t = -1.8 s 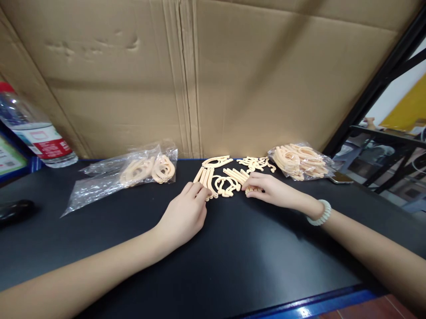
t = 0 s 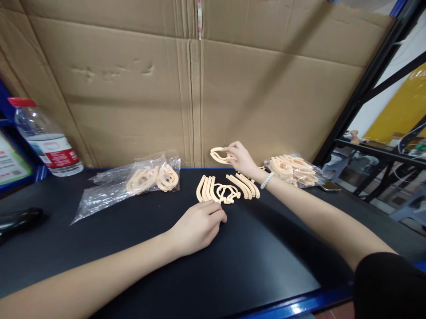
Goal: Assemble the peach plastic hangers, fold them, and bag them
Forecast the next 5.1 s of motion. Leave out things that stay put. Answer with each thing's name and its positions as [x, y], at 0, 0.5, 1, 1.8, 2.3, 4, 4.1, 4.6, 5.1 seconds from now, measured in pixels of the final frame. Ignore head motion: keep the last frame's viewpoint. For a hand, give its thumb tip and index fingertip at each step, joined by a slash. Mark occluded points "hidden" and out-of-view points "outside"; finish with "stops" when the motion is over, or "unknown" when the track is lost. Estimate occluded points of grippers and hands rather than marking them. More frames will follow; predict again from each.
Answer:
peach folding plastic hanger: [223, 155] [236, 206] [233, 196] [229, 200] [231, 225] [233, 246] [232, 247] [222, 238] [222, 234]
small peach hanger clip: hidden hidden hidden hidden hidden hidden hidden [305, 246] [278, 196]
left hand: [219, 219]/[225, 225] [223, 211]/[220, 194] [220, 203]/[216, 205] [220, 208]/[215, 212] [230, 217]/[233, 213] [234, 225]/[227, 238] [235, 225]/[228, 239] [234, 216]/[227, 237] [234, 212]/[226, 233]
right hand: [229, 160]/[221, 152] [245, 204]/[235, 193] [246, 207]/[239, 187] [256, 187]/[260, 192] [242, 212]/[241, 208] [249, 237]/[255, 242] [249, 237]/[255, 242] [270, 229]/[262, 232] unknown

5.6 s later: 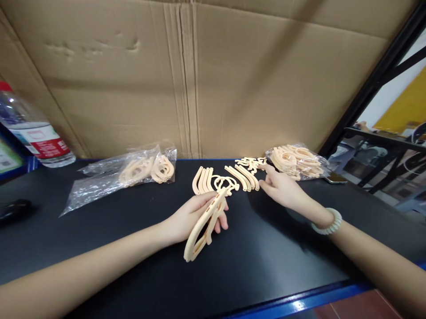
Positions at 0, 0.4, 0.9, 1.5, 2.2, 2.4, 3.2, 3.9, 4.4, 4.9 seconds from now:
peach folding plastic hanger: [206, 225] [213, 221] [214, 219] [219, 208] [220, 208] [219, 208] [215, 205] [215, 205] [209, 203] [209, 203]
curved peach hanger arm: hidden hidden hidden hidden hidden hidden hidden hidden [280, 200] [248, 172]
left hand: [226, 201]/[226, 210] [223, 198]/[226, 200] [214, 186]/[224, 194] [224, 199]/[220, 203] [219, 199]/[217, 214] [216, 202]/[215, 213] [222, 194]/[221, 212] [223, 192]/[222, 213] [214, 185]/[210, 203] [214, 185]/[210, 203]
right hand: [262, 181]/[257, 169] [239, 214]/[227, 206] [233, 227]/[224, 229] [233, 222]/[233, 221] [237, 217]/[232, 220] [239, 216]/[235, 219] [243, 219]/[240, 223] [239, 212]/[238, 219] [257, 222]/[256, 232] [259, 181]/[246, 184]

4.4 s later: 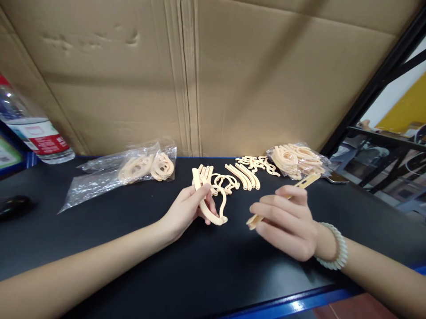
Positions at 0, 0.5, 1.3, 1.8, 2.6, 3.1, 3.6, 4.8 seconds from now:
peach folding plastic hanger: [208, 202] [209, 202] [209, 204] [210, 202] [218, 213] [221, 213] [216, 201] [223, 212]
curved peach hanger arm: [283, 200] [249, 170] [252, 175] stops
small peach hanger clip: hidden hidden hidden hidden hidden hidden [248, 207] [263, 226]
left hand: [214, 184]/[210, 202] [214, 184]/[210, 202] [212, 185]/[210, 203] [216, 185]/[212, 206] [226, 199]/[225, 201] [228, 200]/[225, 210] [219, 196]/[221, 189] [223, 211]/[223, 211]
right hand: [258, 222]/[256, 232] [260, 180]/[246, 183] [263, 177]/[254, 178] [252, 188]/[250, 188] [240, 224]/[231, 227] [240, 207]/[227, 194] [243, 191]/[236, 186] [236, 211]/[238, 224]

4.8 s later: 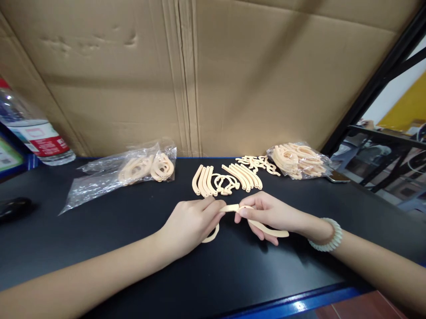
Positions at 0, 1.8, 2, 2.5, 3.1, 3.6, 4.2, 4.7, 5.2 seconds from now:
peach folding plastic hanger: [223, 213] [204, 230] [204, 230] [199, 225] [210, 206] [213, 209] [213, 215] [209, 214] [211, 220]
small peach hanger clip: [263, 227] [276, 193] [270, 163] [268, 164] [268, 164] hidden hidden hidden hidden
peach hanger hook: hidden hidden hidden hidden hidden hidden [247, 196] [246, 198] [244, 204]
left hand: [222, 211]/[223, 211] [225, 211]/[214, 225] [225, 211]/[215, 225] [224, 201]/[216, 211] [216, 187]/[210, 192] [220, 191]/[215, 191] [226, 219]/[233, 211] [224, 224]/[223, 230] [223, 226]/[219, 237]
right hand: [236, 211]/[238, 225] [271, 202]/[259, 205] [273, 175]/[256, 160] [256, 195]/[239, 197] [248, 209]/[226, 199] [230, 231]/[223, 222] [234, 226]/[236, 222] [232, 232]/[235, 221] [232, 235]/[235, 231]

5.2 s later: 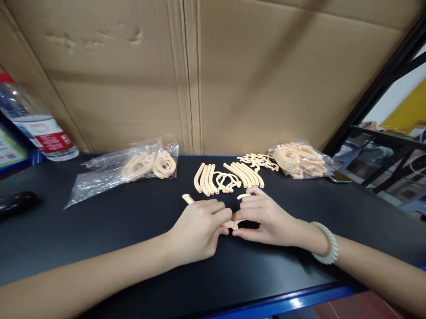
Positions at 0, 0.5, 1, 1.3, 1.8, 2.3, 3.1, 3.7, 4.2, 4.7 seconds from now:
peach folding plastic hanger: [213, 216] [209, 213] [198, 183] [199, 182] [196, 182] [198, 177] [196, 175] [197, 174] hidden hidden
peach hanger hook: [246, 202] [251, 200] [248, 191] [247, 191] [244, 181] [226, 182] [226, 183] [229, 185] stops
left hand: [224, 223]/[221, 233] [226, 225]/[226, 236] [211, 208]/[224, 204] [215, 209]/[225, 204] [220, 216]/[229, 219] [204, 201]/[215, 198] [197, 195]/[205, 195] [212, 201]/[219, 203] [212, 200]/[219, 196] [215, 202]/[219, 186]
right hand: [234, 232]/[236, 228] [241, 205]/[237, 206] [244, 193]/[240, 198] [243, 194]/[237, 196] [251, 190]/[239, 176] [241, 207]/[226, 197] [242, 207]/[228, 198] [245, 199]/[232, 194] [251, 190]/[242, 184] [247, 190]/[242, 183]

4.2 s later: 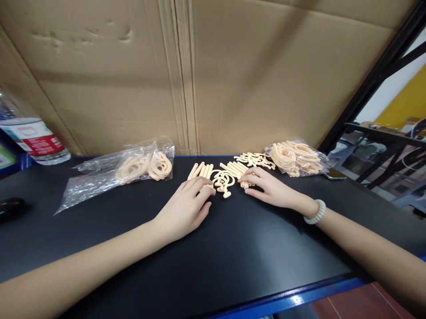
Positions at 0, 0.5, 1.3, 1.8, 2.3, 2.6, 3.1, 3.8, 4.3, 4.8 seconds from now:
row of curved peach hanger arms: [202, 174] [202, 175] [200, 162] stops
row of curved peach hanger arms: [236, 172] [238, 172] [243, 162] stops
pile of peach hanger hooks: [222, 180] [222, 180] [222, 180] [225, 166] [227, 158] [226, 160] [221, 160] stops
peach hanger hook: hidden hidden hidden hidden hidden hidden hidden hidden [245, 156] [230, 175]
left hand: [208, 201]/[215, 197] [211, 202]/[215, 187] [212, 184]/[211, 169] [202, 185]/[208, 177] [202, 186]/[207, 178] [201, 186]/[206, 178] [201, 186]/[205, 178] [201, 186]/[205, 178] [195, 181]/[198, 170] [188, 185]/[192, 183]
right hand: [247, 190]/[238, 184] [243, 190]/[238, 183] [240, 168]/[239, 169] [222, 194]/[211, 186] [234, 173]/[227, 175] [241, 155]/[237, 158] [227, 153]/[229, 155] [238, 152]/[236, 154] [242, 162]/[239, 165] [235, 174]/[228, 173]

